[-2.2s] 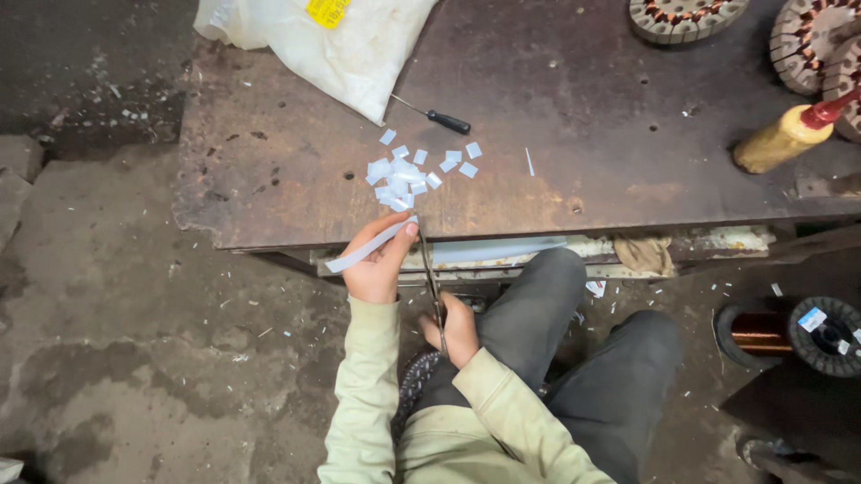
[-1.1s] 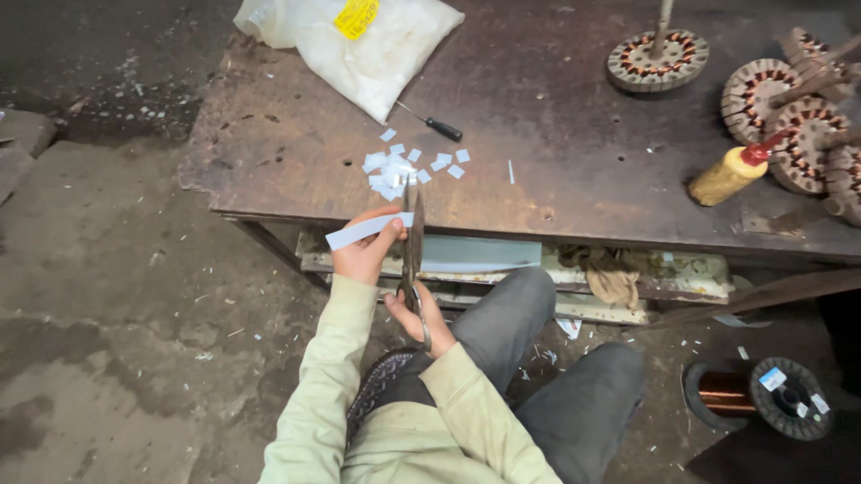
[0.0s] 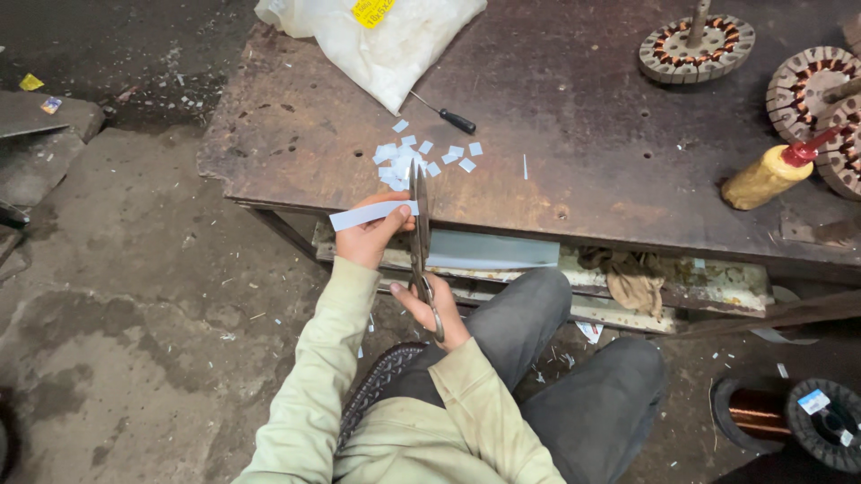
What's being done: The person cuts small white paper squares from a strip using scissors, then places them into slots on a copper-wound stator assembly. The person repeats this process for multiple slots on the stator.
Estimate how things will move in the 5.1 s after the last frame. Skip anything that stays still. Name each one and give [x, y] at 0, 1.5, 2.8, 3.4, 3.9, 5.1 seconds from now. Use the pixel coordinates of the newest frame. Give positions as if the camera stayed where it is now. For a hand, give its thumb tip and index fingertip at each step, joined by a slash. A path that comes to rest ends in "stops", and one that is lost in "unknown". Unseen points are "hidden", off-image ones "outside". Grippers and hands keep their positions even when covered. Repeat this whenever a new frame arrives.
large metal scissors: [420, 255] [417, 251] [404, 253] [398, 250] [397, 250] [378, 253]
left hand: [409, 203]/[409, 186] [401, 203]/[400, 187] [397, 215]/[395, 203] [391, 209]/[390, 199] [384, 205]/[386, 195] [373, 209]/[372, 198]
right hand: [389, 284]/[414, 296] [390, 284]/[415, 298] [392, 277]/[392, 279] [382, 271]/[387, 275] [379, 275]/[392, 285] [358, 266]/[370, 273]

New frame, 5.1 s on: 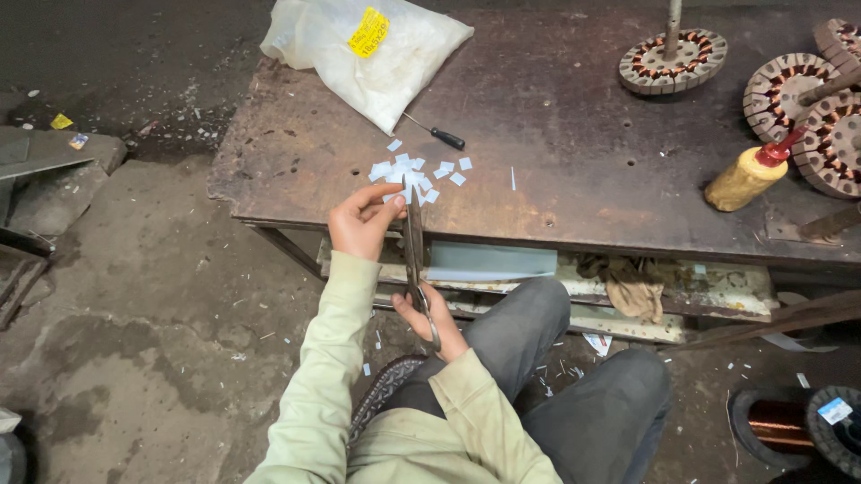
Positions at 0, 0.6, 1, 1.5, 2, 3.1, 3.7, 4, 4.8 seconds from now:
large metal scissors: [414, 266] [424, 264] [425, 254] [424, 259] [431, 254] [603, 443] [564, 368] [455, 248] [505, 177]
white paper strip: [396, 198] [401, 177] [411, 173] [411, 176] [416, 165] hidden hidden hidden [497, 130]
left hand: [409, 190]/[406, 173] [407, 177]/[406, 161] [413, 172]/[407, 158] [412, 179]/[408, 165] [415, 167]/[411, 153] [451, 109]/[462, 84] [420, 137]/[418, 113] [415, 217]/[417, 195] [481, 139]/[486, 116]
right hand: [384, 289]/[402, 299] [398, 302]/[417, 316] [395, 288]/[416, 299] [389, 295]/[419, 302] [397, 294]/[422, 297] [588, 480]/[631, 475] [559, 433]/[582, 415] [442, 322]/[480, 299] [446, 264]/[510, 254]

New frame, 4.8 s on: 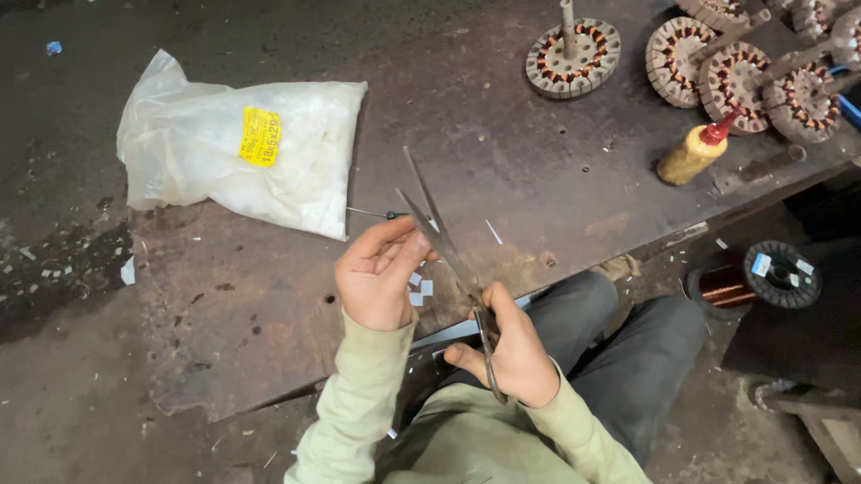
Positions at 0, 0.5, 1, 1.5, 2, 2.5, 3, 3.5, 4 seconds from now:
large metal scissors: [467, 285] [475, 289] [512, 370] [559, 411] stops
white paper strip: [429, 229] [440, 234] [320, 250] [545, 347] [575, 359] [588, 389] [607, 399] [640, 374] [670, 349]
left hand: [420, 242]/[414, 220] [424, 250]/[418, 229] [318, 266]/[304, 244] [533, 355]/[538, 343] [563, 383]/[568, 366] [567, 388]/[575, 380] [586, 397]/[590, 385] [616, 375]/[622, 345] [644, 356]/[652, 336]
right hand: [441, 353]/[483, 315] [450, 361]/[497, 328] [528, 420]/[566, 389] [569, 390]/[566, 369] [581, 371]/[576, 359] [607, 400]/[601, 391] [625, 412]/[618, 403] [661, 388]/[659, 370] [676, 361]/[687, 346]

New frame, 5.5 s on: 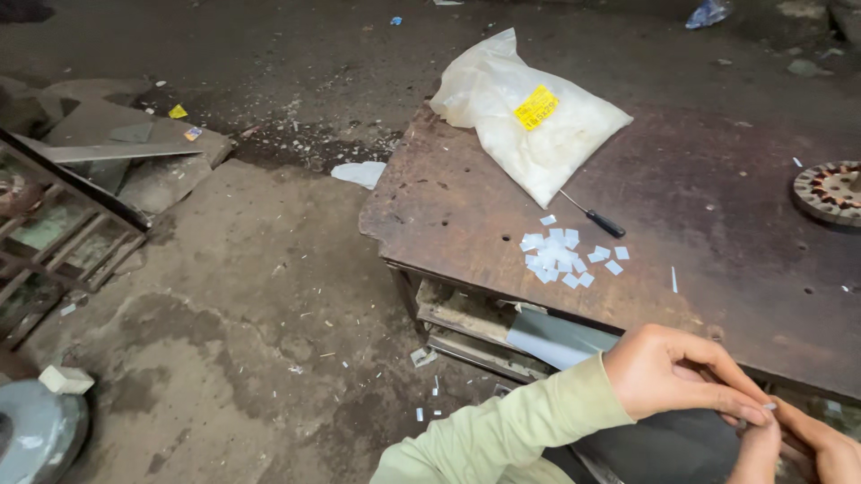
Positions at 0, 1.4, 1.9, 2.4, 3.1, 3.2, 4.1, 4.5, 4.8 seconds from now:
white paper strip: [770, 406] hidden outside [746, 439] outside outside outside [847, 326] [776, 312]
copper-wound stator with shaft: [834, 192] [834, 192] [855, 202] [840, 207] [748, 264] [743, 266] [724, 288] [727, 287] [735, 287]
left hand: [732, 409]/[742, 406] [792, 419]/[776, 414] outside outside [758, 262]/[738, 265] [745, 272]/[737, 269] [748, 304]/[759, 271] [738, 303]/[752, 270] [740, 299]/[760, 270]
right hand: [768, 410]/[779, 391] [792, 426]/[811, 414] outside outside outside outside outside [848, 337]/outside [783, 328]/[798, 326]

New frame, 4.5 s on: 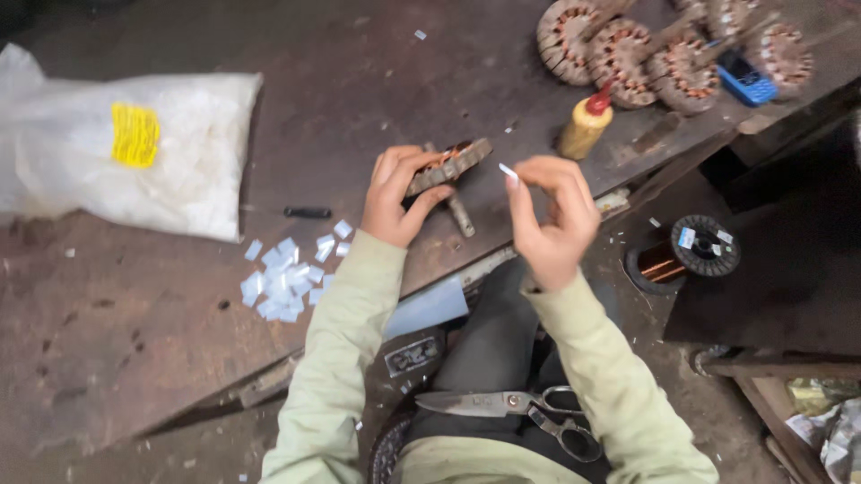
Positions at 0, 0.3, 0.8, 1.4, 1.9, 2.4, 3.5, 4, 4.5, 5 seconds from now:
white paper strip: [509, 171] [467, 191] [463, 175] [462, 175] [462, 172] hidden [446, 174] [448, 175] hidden hidden
left hand: [448, 193]/[436, 159] [446, 189]/[439, 157] [449, 187]/[443, 151] [454, 182]/[443, 152] [455, 179]/[446, 149] [454, 190]/[448, 147] [448, 198]/[430, 160] [449, 197]/[430, 161] stops
right hand: [515, 179]/[523, 176] [480, 199]/[485, 194] [478, 189]/[472, 178] [481, 191]/[471, 178] [480, 197]/[464, 178] [473, 192]/[460, 172] [442, 204]/[469, 150] [446, 211]/[474, 156] [440, 212]/[471, 152] [434, 207]/[468, 153]

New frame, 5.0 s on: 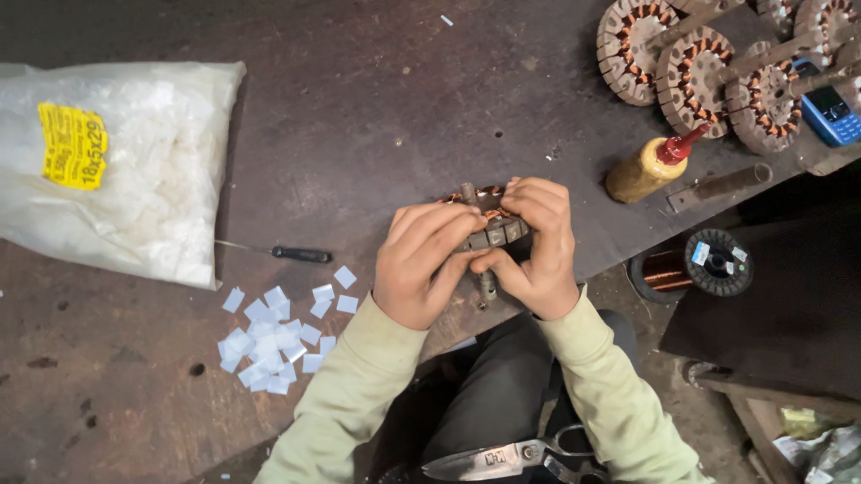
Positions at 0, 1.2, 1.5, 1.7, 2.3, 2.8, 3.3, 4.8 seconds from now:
small white paper square: [344, 277] [344, 277] [344, 277] [344, 277] [344, 277] [344, 277] hidden [530, 214]
left hand: [472, 249]/[474, 216] [481, 257]/[472, 207] [460, 237]/[453, 210] [457, 240]/[451, 214] [467, 245]/[460, 208] [495, 234]/[483, 191] [502, 230]/[482, 190] [454, 193]/[469, 165]
right hand: [463, 261]/[511, 201] [462, 262]/[511, 200] [489, 242]/[513, 199] [489, 246]/[516, 198] [499, 261]/[493, 237] [463, 283]/[455, 269] [365, 289]/[346, 283] [535, 215]/[537, 185]

